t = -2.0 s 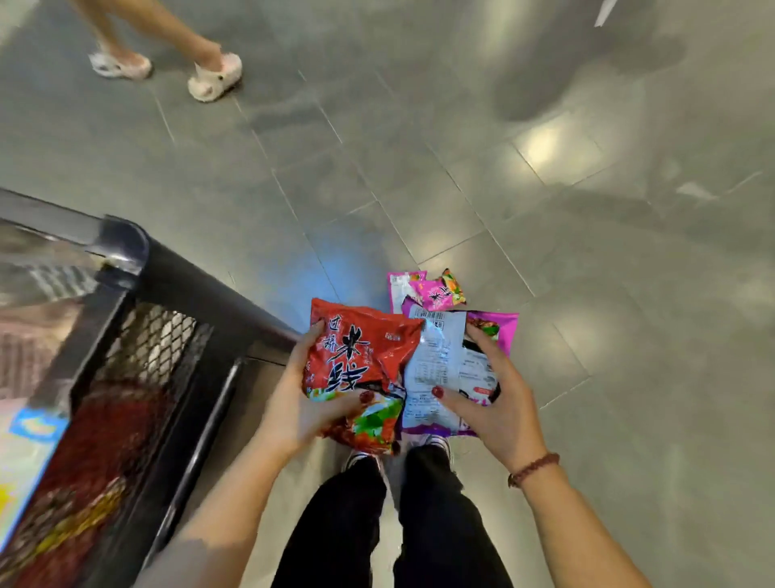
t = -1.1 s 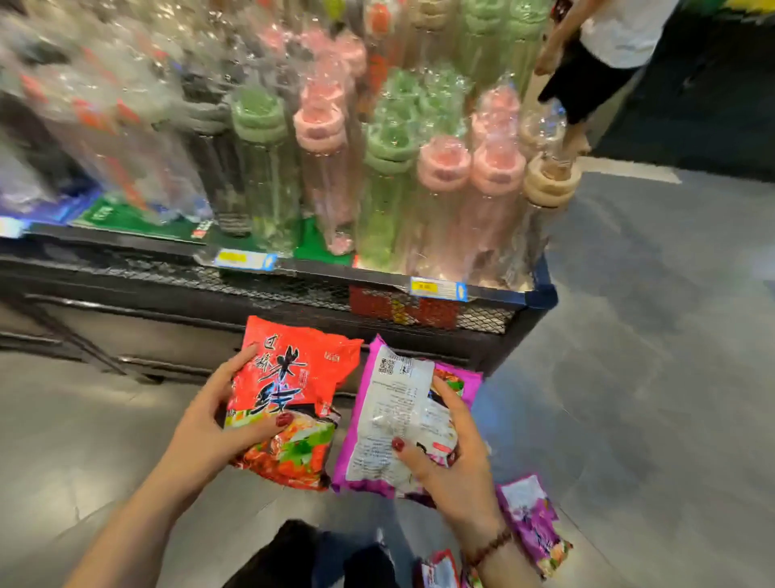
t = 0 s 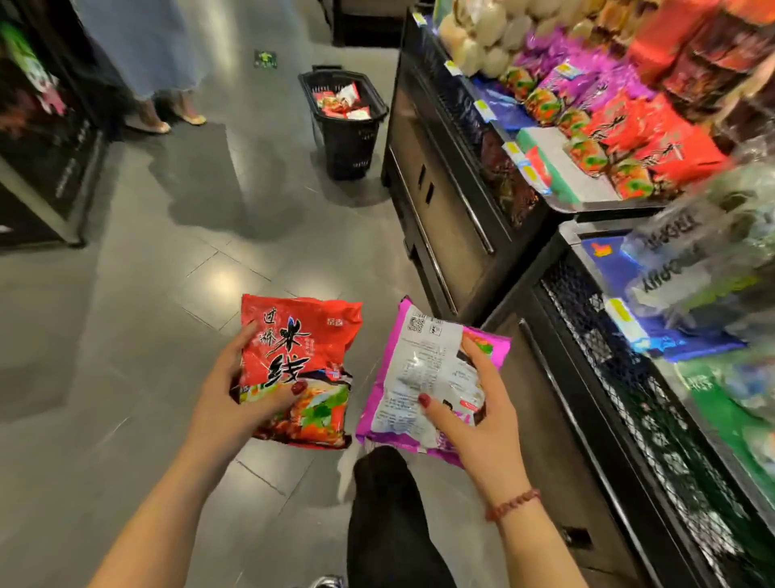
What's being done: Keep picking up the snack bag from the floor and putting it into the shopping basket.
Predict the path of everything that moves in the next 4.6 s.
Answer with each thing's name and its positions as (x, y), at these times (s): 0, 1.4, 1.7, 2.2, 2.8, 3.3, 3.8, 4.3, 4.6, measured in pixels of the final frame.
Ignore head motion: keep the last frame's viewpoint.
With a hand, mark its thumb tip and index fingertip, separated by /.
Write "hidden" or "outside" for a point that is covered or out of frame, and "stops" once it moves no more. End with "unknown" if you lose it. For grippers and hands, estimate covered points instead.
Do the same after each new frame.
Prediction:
red noodle snack bag: (297, 370) (304, 47) (308, 24) (305, 8) (307, 3) (317, 55) (322, 88) stops
purple noodle snack bag: (430, 382) (358, 45) (357, 22) (348, 1) outside (343, 46) (343, 85) stops
left hand: (305, 393)/(260, 320) (307, 44)/(286, 15) (313, 20)/outside (308, 2)/outside outside (318, 51)/(307, 45) (326, 87)/(311, 82) (329, 92)/(325, 88) (329, 91)/(326, 87)
right hand: (423, 402)/(455, 344) (356, 49)/(365, 29) (355, 25)/(362, 9) (346, 3)/outside outside (339, 48)/(343, 40) (339, 85)/(344, 79) (337, 90)/(339, 83) (336, 90)/(338, 84)

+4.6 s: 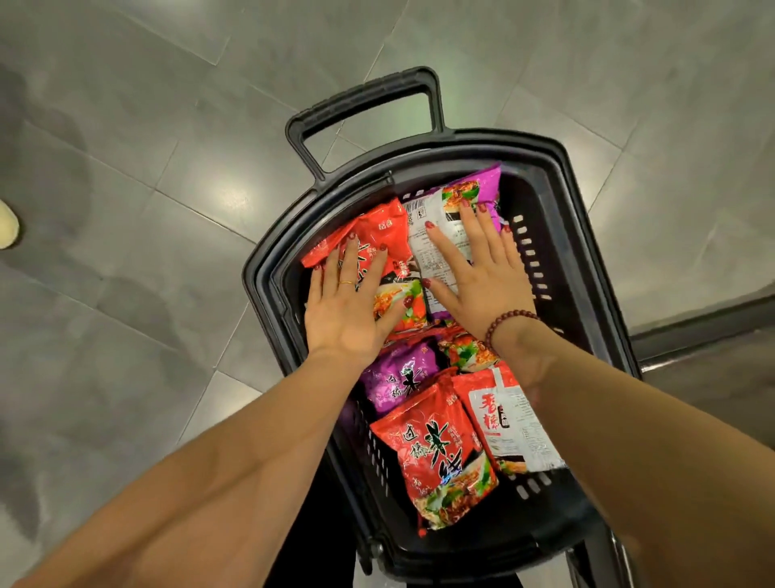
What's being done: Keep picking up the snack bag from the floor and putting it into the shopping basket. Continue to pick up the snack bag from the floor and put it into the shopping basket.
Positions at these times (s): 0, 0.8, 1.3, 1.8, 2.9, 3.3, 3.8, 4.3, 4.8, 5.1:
red noodle snack bag: (373, 267) (357, 258) (357, 258) hidden hidden hidden hidden hidden hidden hidden

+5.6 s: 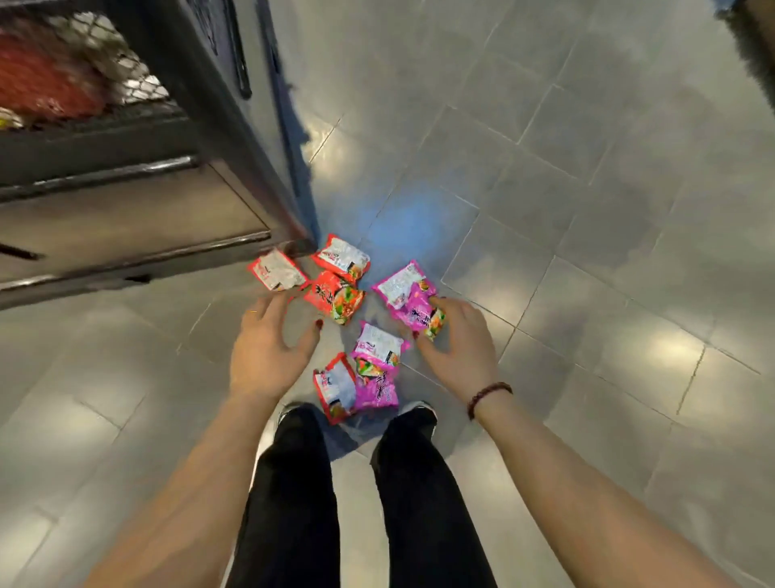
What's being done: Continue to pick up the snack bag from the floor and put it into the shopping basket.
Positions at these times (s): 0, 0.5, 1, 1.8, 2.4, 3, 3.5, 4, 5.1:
red noodle snack bag: (335, 388) (335, 388) (338, 385) (297, 380) outside outside outside outside hidden
purple noodle snack bag: (379, 347) (379, 347) (371, 344) (339, 361) outside outside outside outside hidden
left hand: (317, 324)/(299, 295) (327, 368)/(306, 355) (346, 394)/(321, 377) (299, 395)/(284, 378) outside unknown
right hand: (417, 333)/(429, 305) (379, 350)/(385, 330) (367, 368)/(370, 335) (334, 375)/(335, 350) outside outside unknown

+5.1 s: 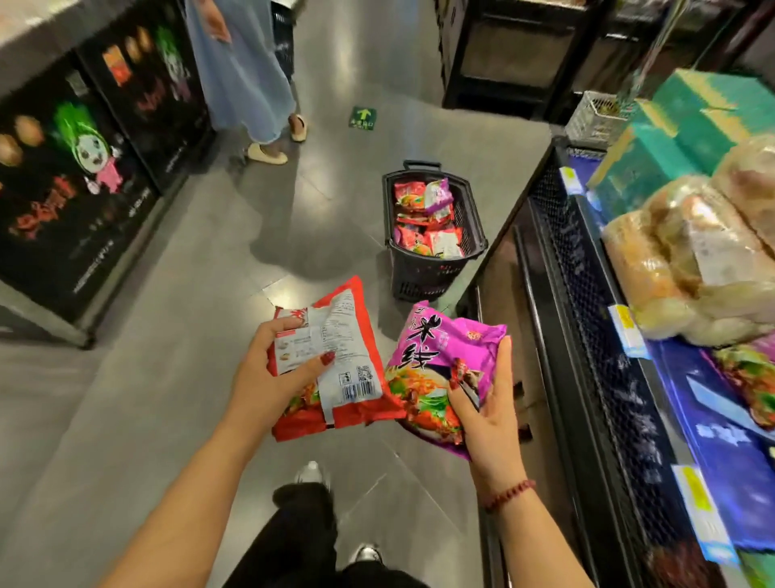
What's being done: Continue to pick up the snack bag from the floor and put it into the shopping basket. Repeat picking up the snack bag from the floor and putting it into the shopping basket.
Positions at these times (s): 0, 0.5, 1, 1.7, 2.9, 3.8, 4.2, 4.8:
red noodle snack bag: (329, 361) (354, 174) (397, 118) (411, 184) (412, 218) (434, 107) hidden hidden
purple noodle snack bag: (442, 376) (434, 186) (458, 128) (450, 186) (442, 218) hidden hidden hidden
left hand: (330, 361)/(306, 327) (355, 168)/(342, 147) (398, 113)/(390, 98) (411, 183)/(408, 173) (418, 219)/(416, 208) (502, 123)/(524, 128) (484, 195)/(517, 216) (314, 445)/(335, 506)
right hand: (448, 385)/(504, 337) (436, 188)/(482, 167) (446, 132)/(491, 124) (440, 188)/(472, 181) (439, 223)/(448, 211) (496, 160)/(525, 169) (434, 247)/(451, 278) (197, 498)/(158, 581)

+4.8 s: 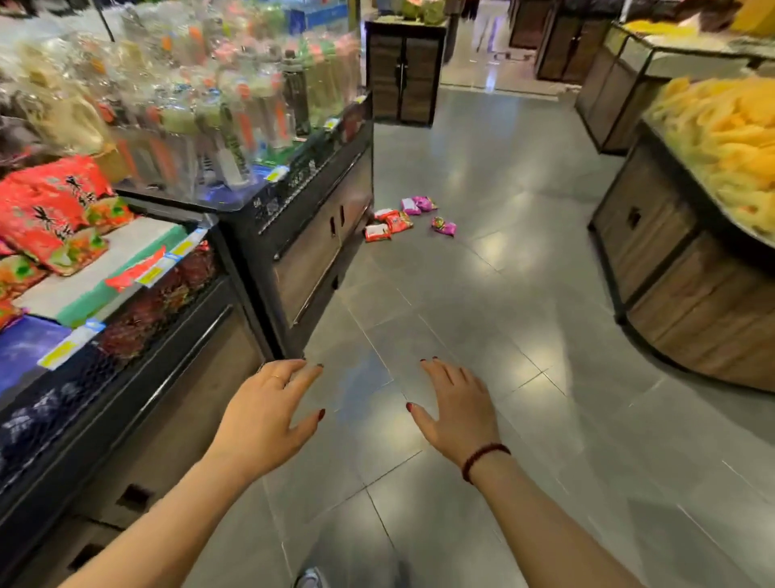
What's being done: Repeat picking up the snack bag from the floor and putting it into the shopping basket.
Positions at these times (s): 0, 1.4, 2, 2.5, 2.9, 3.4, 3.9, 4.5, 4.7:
red noodle snack bag: (377, 232) (377, 232) (377, 232) (377, 232) (377, 232) (377, 232) (377, 234) (393, 206) (395, 177)
red noodle snack bag: (398, 222) (398, 222) (398, 222) (398, 222) (398, 222) (398, 222) (397, 226) (409, 196) (409, 170)
left hand: (320, 418)/(315, 375) (429, 161)/(424, 150) (419, 133)/(413, 128) (406, 120)/(398, 121) (394, 154)/(384, 155) (388, 216)/(376, 223) (384, 234)/(369, 234) (399, 208)/(386, 206) (401, 180)/(389, 176)
right hand: (409, 412)/(424, 373) (463, 160)/(468, 153) (458, 126)/(460, 122) (430, 123)/(427, 121) (413, 144)/(410, 144) (403, 204)/(398, 205) (398, 224)/(393, 221) (409, 194)/(410, 193) (409, 168)/(410, 166)

